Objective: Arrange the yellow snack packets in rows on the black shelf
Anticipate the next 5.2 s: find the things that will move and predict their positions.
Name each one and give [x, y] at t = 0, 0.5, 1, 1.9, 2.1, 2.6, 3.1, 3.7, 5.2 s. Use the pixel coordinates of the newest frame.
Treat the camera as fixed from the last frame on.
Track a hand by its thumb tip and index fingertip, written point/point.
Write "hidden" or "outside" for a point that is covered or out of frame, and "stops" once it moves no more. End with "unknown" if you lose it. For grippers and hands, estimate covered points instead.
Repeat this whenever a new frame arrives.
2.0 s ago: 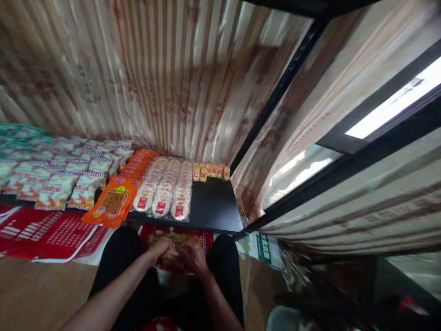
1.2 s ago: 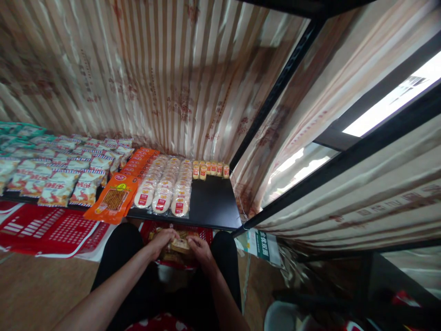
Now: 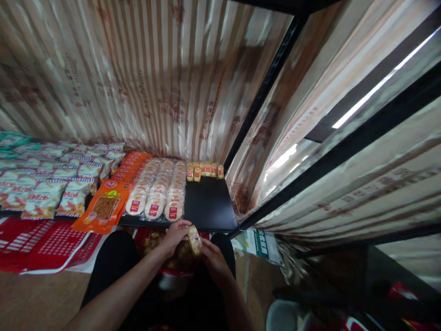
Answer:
yellow snack packet: [195, 240] [202, 230] [202, 225] [200, 220] [202, 218] [204, 210] [208, 202] [210, 191] [206, 174]
left hand: [192, 229]/[191, 226] [196, 220]/[194, 217] [197, 218]/[197, 221] [199, 214]/[198, 218] [199, 212]/[199, 216] [202, 209]/[204, 211] [202, 204]/[206, 203] [205, 194]/[207, 191] [201, 186]/[203, 179]
right hand: [200, 245]/[194, 240] [206, 233]/[202, 227] [203, 231]/[202, 222] [205, 223]/[204, 218] [206, 221]/[206, 217] [207, 215]/[207, 211] [210, 207]/[210, 203] [211, 196]/[212, 190] [208, 179]/[208, 174]

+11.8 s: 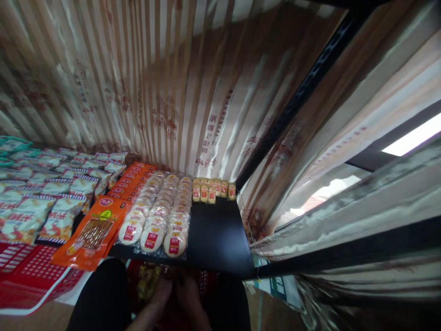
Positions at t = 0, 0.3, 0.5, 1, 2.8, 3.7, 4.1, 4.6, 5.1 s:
yellow snack packet: hidden hidden [175, 281] [195, 296] [227, 236] [227, 210] [226, 202] [223, 197] [221, 196]
right hand: [178, 276]/[174, 267] [179, 287]/[175, 278] [180, 293]/[177, 287] [201, 304]/[196, 296] [230, 245]/[231, 234] [229, 220]/[229, 212] [228, 212]/[229, 203] [227, 207]/[226, 198] [225, 207]/[223, 197]

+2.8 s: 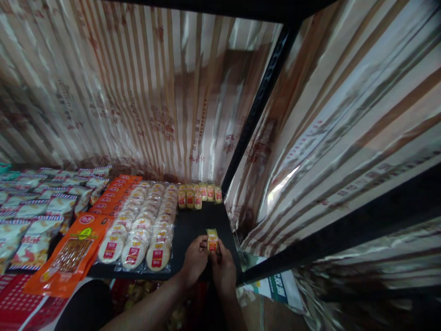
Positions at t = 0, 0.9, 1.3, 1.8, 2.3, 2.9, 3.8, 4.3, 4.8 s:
yellow snack packet: [212, 242] [212, 214] [211, 205] [208, 201] [206, 200] [206, 200] [203, 203] stops
right hand: [214, 251]/[217, 239] [214, 224]/[215, 216] [213, 216]/[214, 207] [212, 212]/[212, 202] [210, 212]/[208, 201] [209, 213]/[208, 202] [199, 231]/[197, 223] [191, 253]/[188, 243] unknown

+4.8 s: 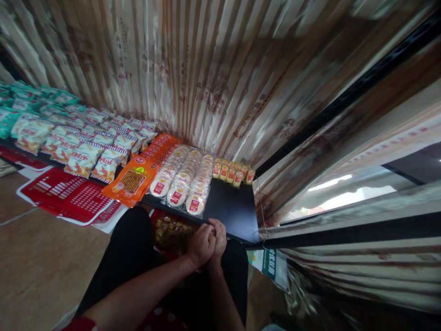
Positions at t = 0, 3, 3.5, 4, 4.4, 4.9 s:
yellow snack packet: hidden hidden [194, 243] [203, 240] [217, 230] [231, 220]
left hand: [212, 234]/[220, 234] [177, 243]/[183, 237] [184, 250]/[190, 241] [198, 246]/[200, 239] [212, 237]/[213, 227] [227, 225]/[227, 222]

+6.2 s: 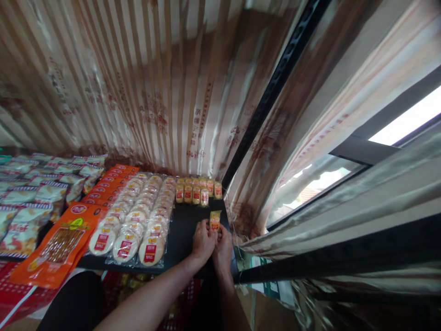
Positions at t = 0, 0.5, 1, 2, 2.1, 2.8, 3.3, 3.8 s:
yellow snack packet: [214, 222] [218, 209] [218, 202] [215, 196] stops
left hand: [211, 231]/[210, 222] [216, 218]/[216, 213] unknown
right hand: [216, 230]/[217, 225] [218, 218]/[220, 213] [219, 211]/[218, 207] [216, 207]/[219, 198] [216, 207]/[218, 198] [214, 209]/[216, 198] stops

